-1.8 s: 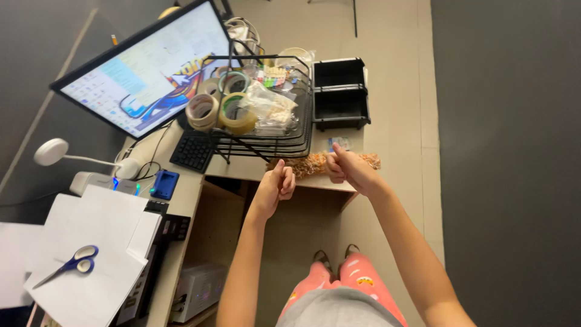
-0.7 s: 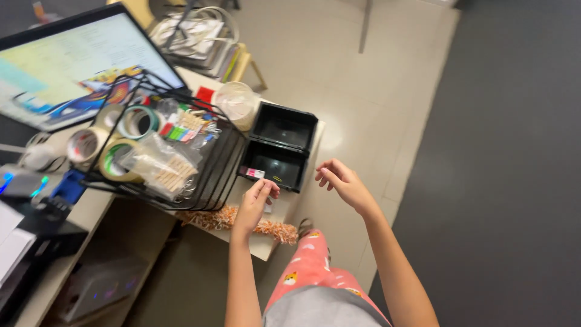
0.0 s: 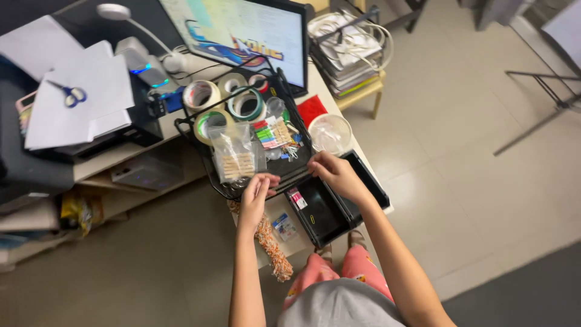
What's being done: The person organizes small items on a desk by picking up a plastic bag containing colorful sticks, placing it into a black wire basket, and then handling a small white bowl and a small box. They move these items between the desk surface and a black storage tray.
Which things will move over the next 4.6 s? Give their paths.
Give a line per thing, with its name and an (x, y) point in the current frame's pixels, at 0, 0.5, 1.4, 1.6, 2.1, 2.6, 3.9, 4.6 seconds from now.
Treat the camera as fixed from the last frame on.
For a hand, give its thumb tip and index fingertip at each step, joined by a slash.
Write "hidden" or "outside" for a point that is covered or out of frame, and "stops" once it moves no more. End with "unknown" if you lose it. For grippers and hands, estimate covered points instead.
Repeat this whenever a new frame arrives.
card of colorful mini clothespins: (272, 133) (326, 137) (357, 149) (363, 157) (363, 173) (366, 177) (349, 196) (347, 194)
left hand: (267, 178)/(274, 179) (300, 153)/(282, 153) (311, 176)/(302, 174) (311, 187)/(308, 181) (330, 190)/(319, 188) (334, 190)/(322, 186) (316, 195)/(314, 196) (312, 194)/(310, 192)
right hand: (314, 165)/(312, 165) (322, 150)/(318, 143) (331, 164)/(326, 158) (333, 173)/(330, 176) (333, 181)/(333, 185) (335, 183)/(335, 186) (321, 150)/(318, 147) (323, 167)/(320, 162)

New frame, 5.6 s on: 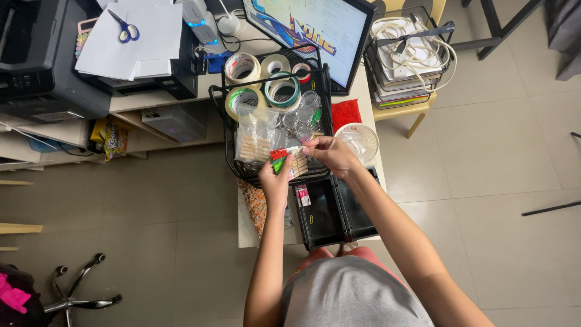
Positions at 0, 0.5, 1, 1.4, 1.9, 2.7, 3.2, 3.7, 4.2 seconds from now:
card of colorful mini clothespins: (289, 163) (291, 162) (270, 166) (265, 164) (270, 155) (302, 118) (303, 126) (305, 110) (304, 110)
clear plastic bag of wooden clothespins: (255, 135) (255, 135) (255, 135) (255, 135) (255, 135) (255, 135) (268, 138) stops
left hand: (290, 156)/(289, 155) (288, 152)/(288, 151) (264, 152)/(258, 148) (257, 153)/(252, 150) (261, 148)/(256, 141) (284, 115)/(275, 100) (256, 124)/(252, 110) (261, 121)/(260, 117) (272, 115)/(270, 114)
right hand: (307, 150)/(305, 147) (301, 145)/(299, 141) (298, 153)/(284, 134) (314, 139)/(306, 130) (309, 131)/(306, 126) (310, 108)/(309, 110) (306, 117)/(312, 112) (308, 103)/(309, 104) (309, 104)/(311, 103)

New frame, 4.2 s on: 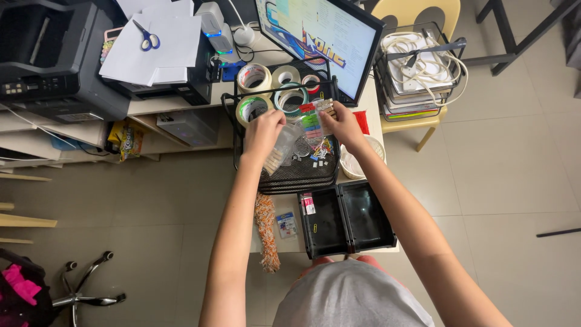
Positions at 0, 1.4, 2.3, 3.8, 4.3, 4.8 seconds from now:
card of colorful mini clothespins: (315, 119) (305, 133) (312, 143) (313, 147) stops
left hand: (283, 123)/(282, 122) (300, 147)/(294, 124) (299, 145)/(294, 133) (302, 158)/(300, 149) (309, 177)/(285, 128) (310, 173)/(289, 129)
right hand: (320, 113)/(322, 113) (307, 140)/(312, 127) (313, 136)/(314, 130) (315, 137)/(317, 138) (313, 135)/(311, 139) (313, 136)/(311, 140)

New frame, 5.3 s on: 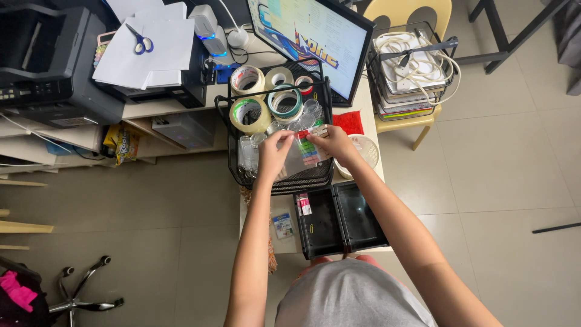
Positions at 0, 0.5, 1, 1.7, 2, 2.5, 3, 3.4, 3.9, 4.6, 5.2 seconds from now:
left hand: (292, 137)/(292, 132) (292, 134)/(292, 131) (290, 131)/(289, 130) (295, 133)/(296, 127) (294, 133)/(295, 127) (298, 137)/(296, 127) (294, 134)/(295, 131) (296, 126)/(296, 125) (311, 170)/(290, 127) (296, 138)/(289, 123) (289, 131)/(291, 129)
right hand: (309, 137)/(310, 137) (308, 138)/(312, 139) (307, 139)/(310, 139) (308, 140)/(311, 138) (307, 140)/(312, 135) (309, 137)/(316, 135) (307, 139)/(316, 140) (305, 139)/(314, 135) (306, 135)/(315, 134) (306, 135)/(315, 135) (304, 137)/(309, 123)

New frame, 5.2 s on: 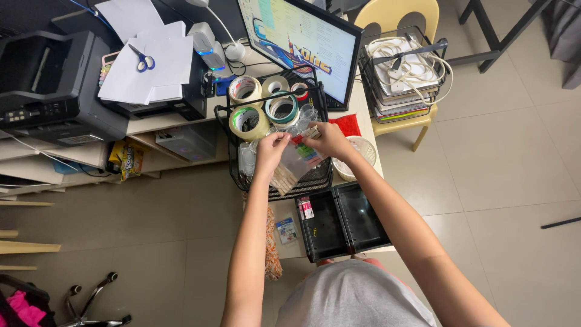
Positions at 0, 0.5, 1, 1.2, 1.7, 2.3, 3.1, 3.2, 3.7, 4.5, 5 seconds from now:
card of colorful mini clothespins: (310, 148) (309, 148) (309, 149) (311, 149) (314, 148) (314, 147) (315, 141) (315, 141) (297, 134) (287, 151) (280, 152)
clear plastic bag of wooden clothespins: (290, 169) (290, 168) (289, 168) (290, 169) (294, 169) (296, 167) (304, 153) (304, 152) (278, 143) (263, 155) (256, 156)
left hand: (288, 136)/(291, 135) (288, 136)/(290, 134) (289, 134)/(288, 133) (292, 135)/(292, 133) (296, 136)/(291, 138) (295, 135)/(292, 136) (320, 164)/(307, 144) (318, 164)/(296, 138) (279, 154)/(263, 143) (272, 157)/(260, 151) (278, 158)/(275, 154)
right hand: (303, 141)/(308, 128) (302, 142)/(306, 129) (300, 140)/(303, 137) (302, 140)/(303, 136) (303, 142)/(308, 132) (302, 142)/(307, 129) (311, 129)/(319, 133) (313, 126)/(319, 132) (294, 120)/(292, 124) (288, 137)/(286, 141) (283, 139)/(281, 141)

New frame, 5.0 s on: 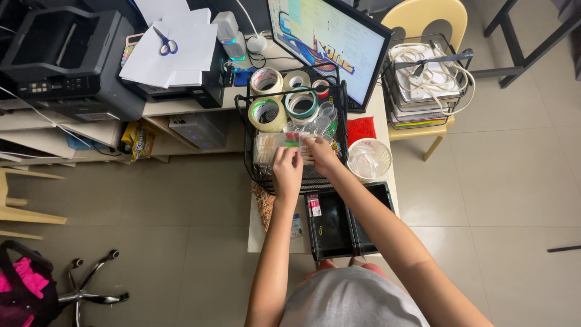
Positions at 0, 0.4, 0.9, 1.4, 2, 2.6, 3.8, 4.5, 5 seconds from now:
card of colorful mini clothespins: (299, 148) (299, 146) (301, 153) (294, 152) (289, 149) (281, 158) (282, 148) (275, 152) (273, 152)
left hand: (299, 153)/(296, 149) (301, 154)/(298, 148) (298, 144)/(295, 140) (300, 151)/(297, 143) (297, 162)/(293, 155) (299, 165)/(296, 159) (303, 157)/(295, 151) (288, 170)/(285, 167) (288, 169)/(286, 165)
right hand: (304, 136)/(301, 137) (303, 133)/(301, 138) (308, 144)/(309, 145) (307, 148)/(306, 150) (307, 149)/(306, 149) (300, 152)/(298, 151) (305, 151)/(306, 151) (292, 160)/(296, 153) (289, 158)/(292, 151)

